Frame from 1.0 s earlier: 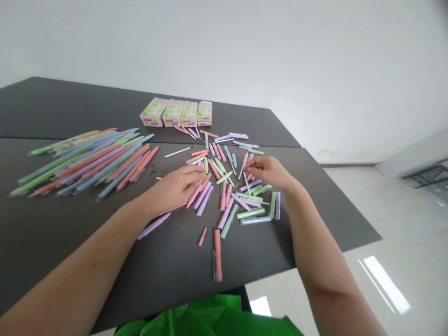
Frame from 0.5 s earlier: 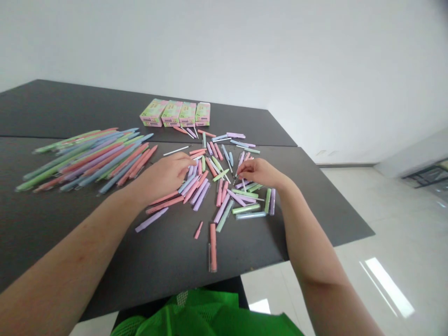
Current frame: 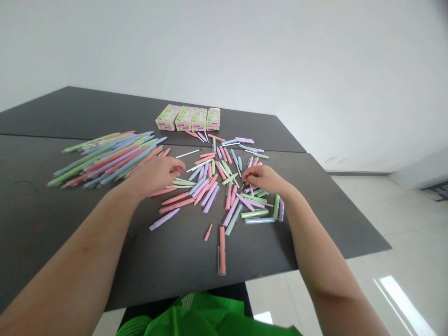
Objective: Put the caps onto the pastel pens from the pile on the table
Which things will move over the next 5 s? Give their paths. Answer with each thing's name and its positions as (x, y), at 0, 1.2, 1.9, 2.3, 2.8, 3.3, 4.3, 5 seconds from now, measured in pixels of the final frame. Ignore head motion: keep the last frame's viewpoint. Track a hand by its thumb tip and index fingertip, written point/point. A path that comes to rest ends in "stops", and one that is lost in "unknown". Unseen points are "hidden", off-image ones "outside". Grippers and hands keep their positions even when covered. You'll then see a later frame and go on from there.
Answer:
white pen refill: (251, 189) (251, 189) (251, 189) (251, 189) (247, 184) (236, 182) stops
left hand: (179, 171)/(184, 172) (185, 176)/(187, 181) (205, 188)/(211, 185) (203, 188)/(208, 186) (201, 185)/(207, 181) stops
right hand: (251, 180)/(244, 182) (237, 180)/(226, 179) (251, 170)/(244, 172) (254, 173)/(247, 169) (251, 175)/(242, 172) (263, 176)/(254, 176) (250, 194)/(247, 188) (265, 185)/(262, 186)

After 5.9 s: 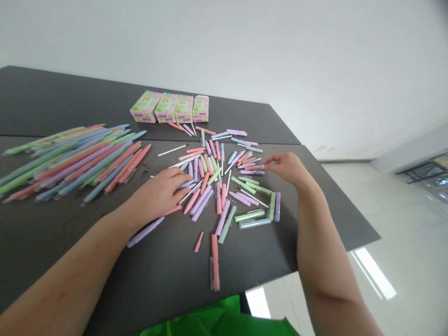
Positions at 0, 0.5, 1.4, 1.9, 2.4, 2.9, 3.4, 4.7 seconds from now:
right hand: (268, 167)/(265, 166) (258, 174)/(256, 173) (260, 174)/(257, 175) (250, 148)/(245, 147) (243, 152)/(241, 150) (242, 153)/(243, 153) (247, 148)/(245, 151) (246, 152)/(245, 151)

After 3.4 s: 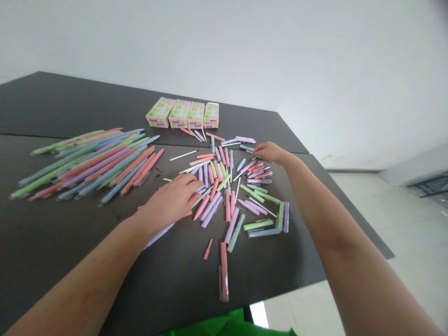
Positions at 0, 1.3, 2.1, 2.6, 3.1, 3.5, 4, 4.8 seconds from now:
left hand: (200, 194)/(205, 191) (200, 193)/(205, 191) (195, 187)/(202, 184) (168, 170)/(177, 168) (176, 174)/(182, 173) (199, 189)/(206, 186) (200, 195)/(209, 197) (207, 204)/(212, 180)
right hand: (256, 156)/(253, 158) (255, 159)/(254, 158) (246, 162)/(246, 164) (243, 174)/(245, 178) (243, 174)/(244, 177) (250, 172)/(251, 172) (252, 170)/(254, 165) (239, 193)/(226, 190)

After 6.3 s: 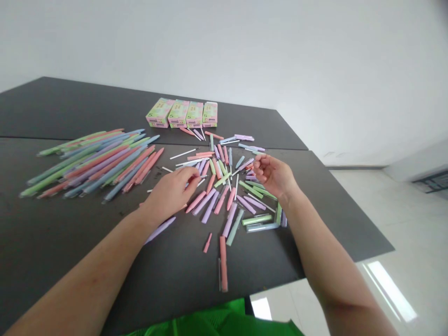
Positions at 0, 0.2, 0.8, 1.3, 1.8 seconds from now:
left hand: (198, 179)/(199, 179) (206, 183)/(207, 185) (192, 172)/(199, 168) (184, 180)/(186, 180) (186, 171)/(188, 167)
right hand: (261, 161)/(260, 159) (241, 174)/(239, 173) (223, 182)/(223, 188) (231, 182)/(230, 181) (241, 177)/(236, 175)

